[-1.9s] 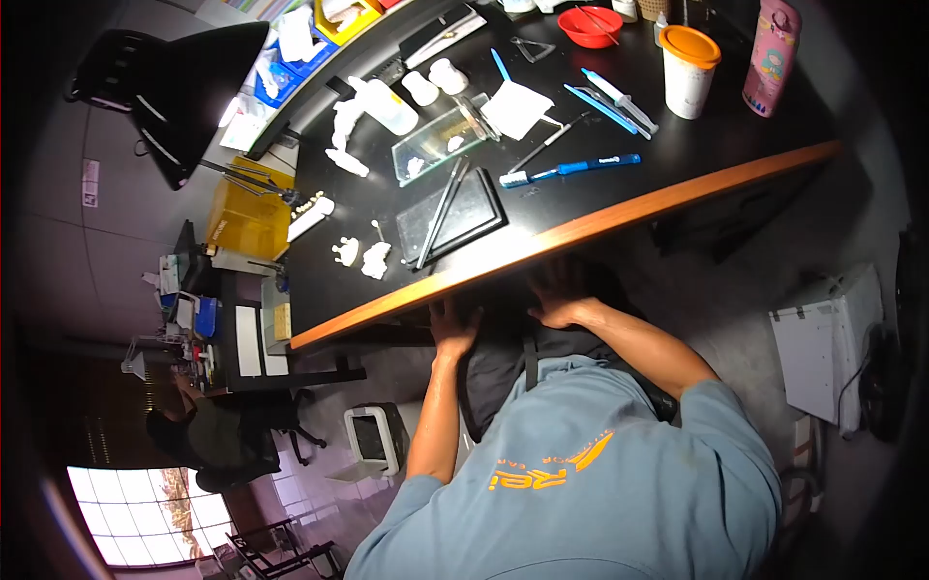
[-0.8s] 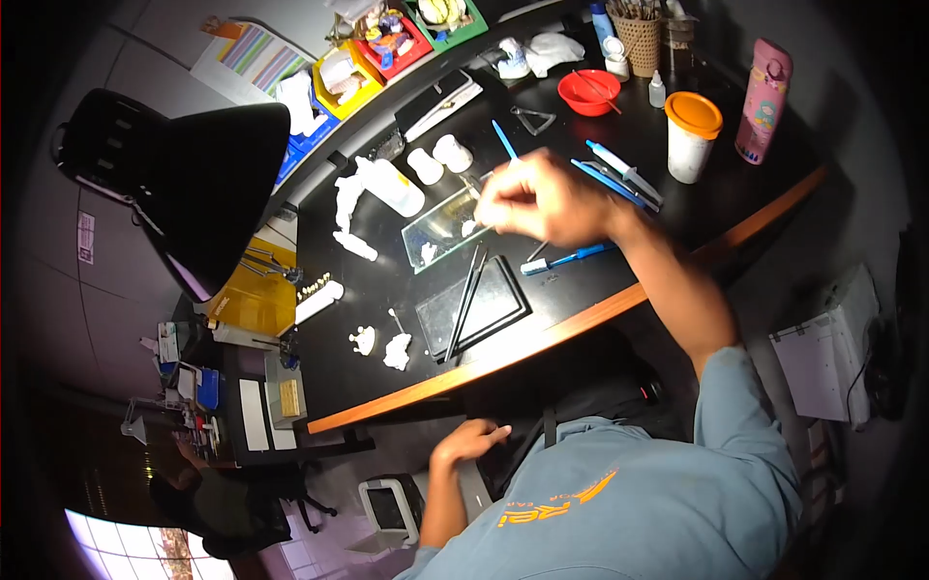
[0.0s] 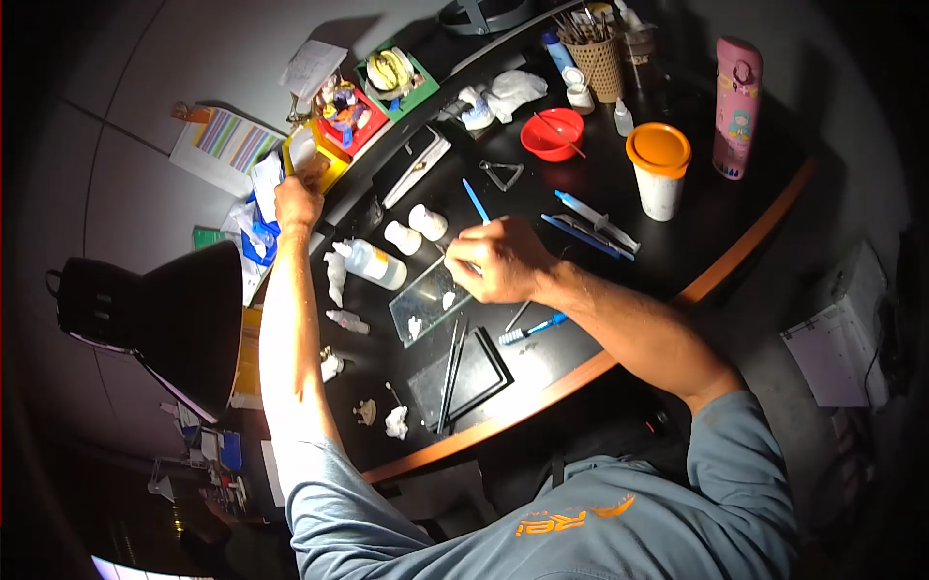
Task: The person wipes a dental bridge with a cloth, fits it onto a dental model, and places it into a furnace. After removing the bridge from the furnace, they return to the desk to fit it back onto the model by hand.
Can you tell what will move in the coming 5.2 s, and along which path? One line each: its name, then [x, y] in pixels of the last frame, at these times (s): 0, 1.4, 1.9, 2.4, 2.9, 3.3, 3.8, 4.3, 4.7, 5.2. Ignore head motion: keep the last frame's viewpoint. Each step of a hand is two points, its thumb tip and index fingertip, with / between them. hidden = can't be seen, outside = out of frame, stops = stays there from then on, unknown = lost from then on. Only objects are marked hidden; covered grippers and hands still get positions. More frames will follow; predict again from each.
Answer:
pale pink full-arch dental model: hidden [310, 167] [323, 281] [374, 337] [436, 290] [440, 299] [443, 299] [448, 297] [451, 294] [449, 305]
left hand: [313, 181]/[312, 174] [289, 153]/[298, 164] [289, 238]/[306, 265] [344, 314]/[361, 322] [348, 224]/[351, 220] [328, 156]/[321, 156] [331, 152]/[323, 147] [326, 156]/[315, 162] [318, 147]/[308, 162] [316, 179]/[303, 190]
right hand: [454, 262]/[468, 264] [455, 279]/[468, 278] [448, 265]/[455, 266] [422, 339]/[419, 325] [440, 267]/[433, 280] [441, 280]/[442, 295] [441, 283]/[444, 296] [445, 285]/[447, 297] [452, 280]/[452, 294] [448, 289]/[449, 295]

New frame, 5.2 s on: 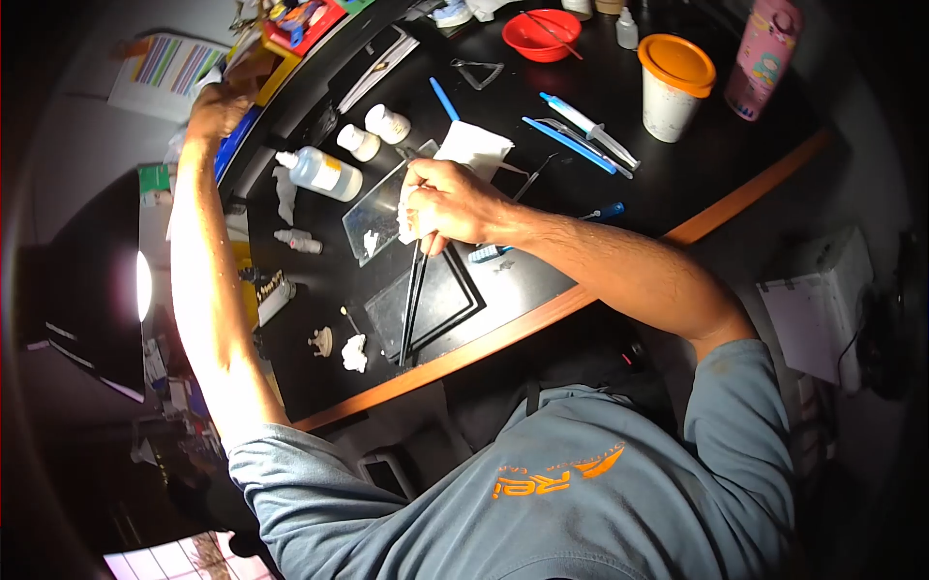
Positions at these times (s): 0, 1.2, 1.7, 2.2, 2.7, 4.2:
pale pink full-arch dental model: [409, 216] [369, 301] [373, 308] [377, 305] [376, 307] [387, 303]
pale pink partial dental model: hidden [330, 294] [342, 294] [341, 294] [342, 303] [353, 301]
left hand: [257, 85]/[244, 100] [326, 303]/[318, 295] [339, 300]/[328, 291] [219, 333]/[221, 320] [294, 356]/[286, 349] [299, 347]/[297, 333]
right hand: [409, 197]/[410, 205] [338, 291]/[338, 285] [351, 301]/[343, 292] [354, 296]/[348, 290] [365, 307]/[345, 296] [370, 299]/[358, 293]

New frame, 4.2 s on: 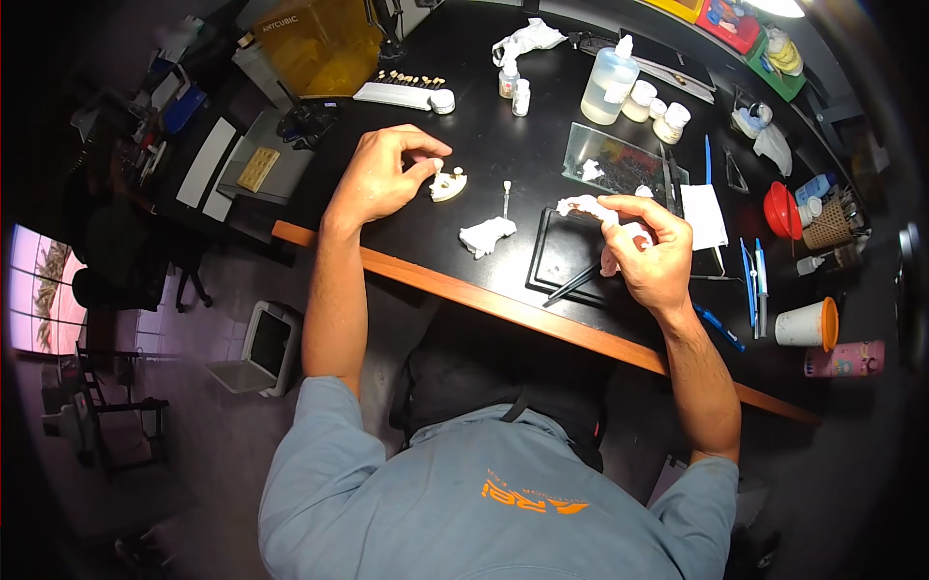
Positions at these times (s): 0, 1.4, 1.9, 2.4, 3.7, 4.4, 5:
pale pink full-arch dental model: [621, 246] [627, 247] [641, 239] [636, 242] [639, 238] [637, 241] [645, 235]
pale pink partial dental model: [585, 206] [589, 209] [601, 203] [605, 209] [605, 197] stops
small ceramic dental bridge: [437, 164] hidden [620, 147] [624, 180] [614, 199] stops
left hand: [432, 164]/[444, 149] [542, 183]/[549, 166] [603, 144]/[617, 151] [615, 190]/[619, 180] [608, 207]/[616, 192] [612, 211]/[616, 190] [608, 208]/[620, 184]
right hand: [607, 225]/[600, 207] [608, 226]/[602, 209] [616, 218]/[614, 205] [615, 220]/[613, 207] [620, 215]/[619, 201] [639, 196]/[616, 202] [623, 215]/[630, 196]

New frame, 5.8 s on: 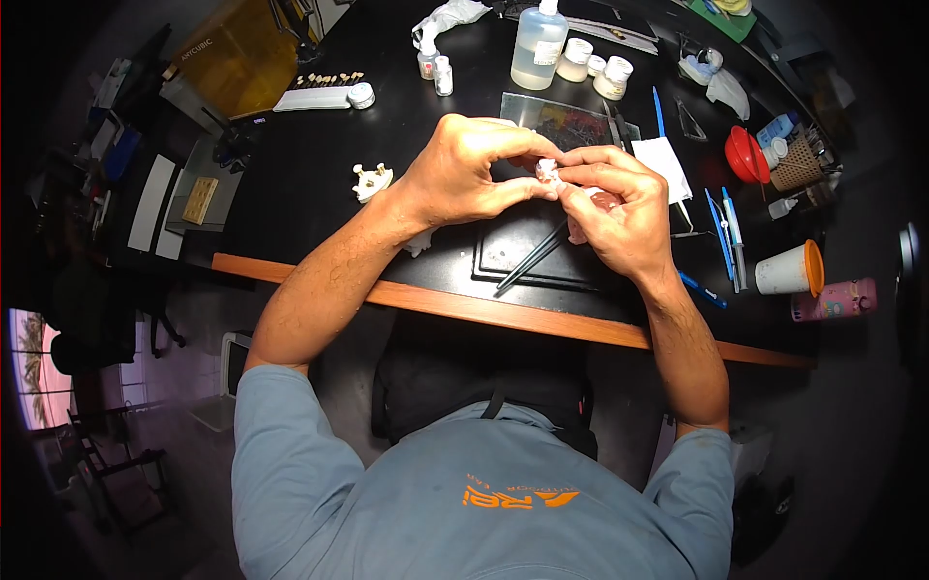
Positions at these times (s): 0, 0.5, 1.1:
pale pink full-arch dental model: [592, 209] [603, 200] [614, 253]
pale pink partial dental model: [547, 173] [549, 158] [539, 139]
left hand: [549, 190]/[558, 153] [543, 170]/[546, 138] [537, 155]/[532, 122]
right hand: [563, 189]/[557, 175] [576, 168]/[573, 162] [604, 253]/[608, 234]

